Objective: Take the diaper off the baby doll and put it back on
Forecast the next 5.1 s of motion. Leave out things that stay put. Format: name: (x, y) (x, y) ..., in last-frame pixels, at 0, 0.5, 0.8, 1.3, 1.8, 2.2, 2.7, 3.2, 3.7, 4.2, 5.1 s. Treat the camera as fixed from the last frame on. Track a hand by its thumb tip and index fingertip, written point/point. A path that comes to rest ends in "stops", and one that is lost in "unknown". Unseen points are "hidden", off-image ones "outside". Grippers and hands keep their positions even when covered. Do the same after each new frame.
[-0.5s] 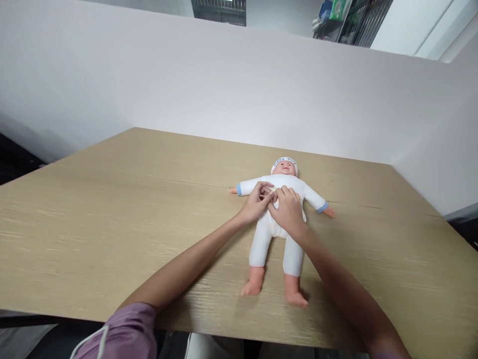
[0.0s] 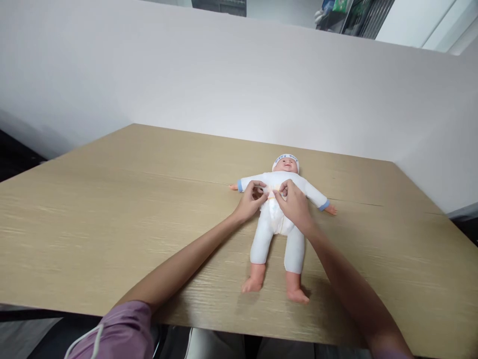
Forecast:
baby doll in white clothes: (282, 206) (282, 206) (282, 206) (282, 206) (282, 206) (282, 206) (282, 206) (283, 204) (303, 263) outside outside
white diaper with orange print: (281, 212) (283, 213) (283, 210) (283, 209) (282, 211) (283, 211) (284, 213) (283, 211) (310, 277) outside outside
left hand: (270, 193)/(264, 188) (277, 244)/(270, 244) (280, 231)/(269, 232) (278, 229)/(271, 231) (275, 227)/(265, 218) (277, 228)/(271, 222) (273, 221)/(268, 218) (258, 190)/(251, 178) (259, 238)/(251, 230) outside outside
right hand: (277, 190)/(280, 193) (291, 243)/(290, 241) (285, 231)/(288, 234) (283, 236)/(285, 231) (288, 227)/(296, 222) (288, 227)/(291, 231) (294, 226)/(294, 227) (308, 196)/(313, 187) (315, 225)/(308, 210) outside/(291, 356) outside

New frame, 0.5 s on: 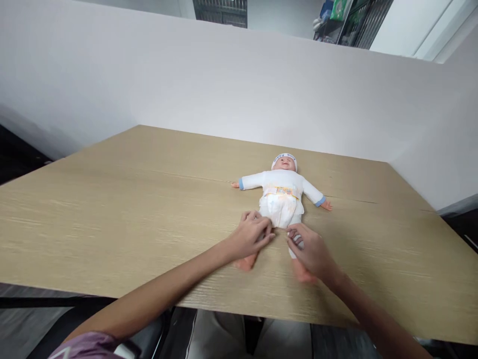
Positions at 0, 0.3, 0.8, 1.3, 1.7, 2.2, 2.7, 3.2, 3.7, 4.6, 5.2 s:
baby doll in white clothes: (282, 200) (282, 200) (282, 200) (282, 200) (282, 200) (282, 200) (281, 199) (299, 249) outside outside outside
white diaper with orange print: (282, 207) (282, 205) (281, 204) (280, 206) (281, 206) (282, 207) (281, 208) (305, 263) outside outside outside
left hand: (275, 236)/(269, 236) (278, 224)/(268, 225) (276, 222)/(270, 224) (274, 221)/(265, 213) (275, 221)/(270, 216) (272, 214)/(267, 212) (258, 187)/(251, 177) (259, 229)/(252, 222) outside outside outside
right hand: (288, 235)/(287, 233) (283, 224)/(286, 228) (281, 229)/(283, 225) (286, 220)/(294, 216) (286, 220)/(289, 225) (292, 219)/(292, 221) (305, 193)/(310, 185) (311, 218)/(305, 205) outside/(288, 337) (313, 358)/(299, 343) outside

